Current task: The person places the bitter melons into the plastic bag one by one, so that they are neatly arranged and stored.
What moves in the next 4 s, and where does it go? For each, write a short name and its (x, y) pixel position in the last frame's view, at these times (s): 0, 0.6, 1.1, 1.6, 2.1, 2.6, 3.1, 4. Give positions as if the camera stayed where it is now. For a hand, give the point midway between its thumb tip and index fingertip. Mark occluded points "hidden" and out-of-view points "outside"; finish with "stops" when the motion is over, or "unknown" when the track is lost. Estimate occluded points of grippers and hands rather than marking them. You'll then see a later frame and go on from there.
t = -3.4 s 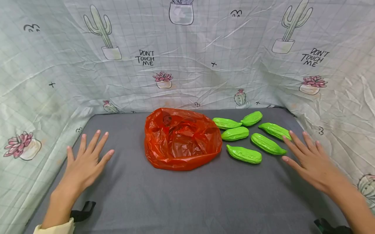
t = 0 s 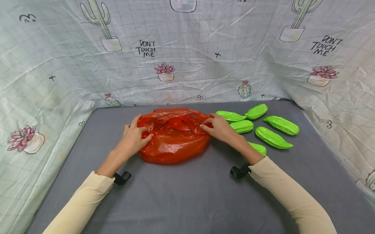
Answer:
right hand: (201, 126) (202, 124) (204, 126) (203, 126) (240, 137) (246, 147) stops

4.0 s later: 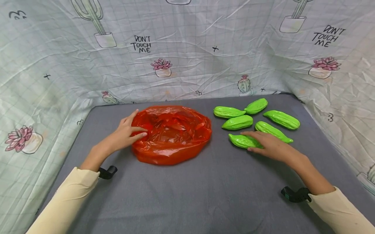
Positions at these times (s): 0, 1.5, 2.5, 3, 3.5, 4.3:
green bitter melon: (246, 142) (246, 142) (246, 142) (246, 141) (242, 136) (227, 123)
right hand: (244, 142) (244, 142) (244, 141) (244, 142) (241, 136) (226, 124)

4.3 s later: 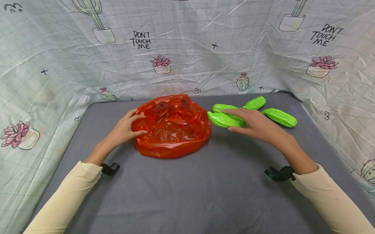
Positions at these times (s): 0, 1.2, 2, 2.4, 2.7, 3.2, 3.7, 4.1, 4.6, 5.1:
red plastic bag: (172, 127) (174, 130) (176, 130) (177, 132) (178, 131) (178, 130) (179, 131) (178, 131) (178, 130) (177, 127)
green bitter melon: (227, 120) (201, 117) (186, 112) (181, 112) (177, 113) (169, 117) (170, 115) (174, 113) (174, 113) (172, 109)
right hand: (225, 122) (199, 118) (186, 113) (180, 113) (175, 114) (165, 117) (166, 114) (169, 112) (170, 112) (167, 108)

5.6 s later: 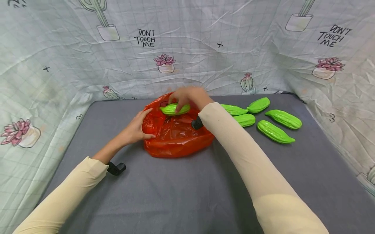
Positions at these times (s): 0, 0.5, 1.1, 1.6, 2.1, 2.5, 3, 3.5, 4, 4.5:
right hand: (171, 109) (170, 111) (185, 109) (208, 101) (228, 111) (236, 118) (239, 123) stops

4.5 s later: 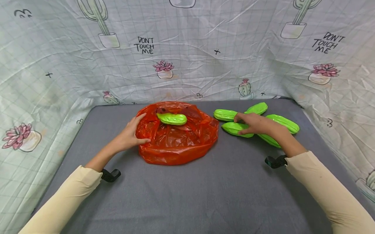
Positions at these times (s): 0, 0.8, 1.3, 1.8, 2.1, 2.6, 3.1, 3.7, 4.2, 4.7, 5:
green bitter melon: (238, 129) (235, 132) (234, 131) (235, 131) (236, 129) (237, 126) (235, 124) (231, 119) (223, 120) (217, 121) (210, 118)
right hand: (236, 129) (230, 131) (230, 131) (232, 130) (235, 129) (235, 126) (234, 125) (229, 120) (222, 120) (216, 121) (208, 119)

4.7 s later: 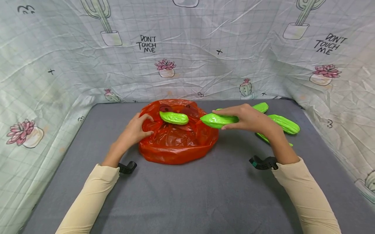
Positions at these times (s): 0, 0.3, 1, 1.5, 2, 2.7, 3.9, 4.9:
green bitter melon: (219, 121) (212, 118) (195, 114) (190, 112) (187, 110) (180, 110) (177, 115) (175, 123)
right hand: (218, 121) (209, 119) (193, 115) (188, 114) (184, 112) (177, 111) (170, 120) (167, 124)

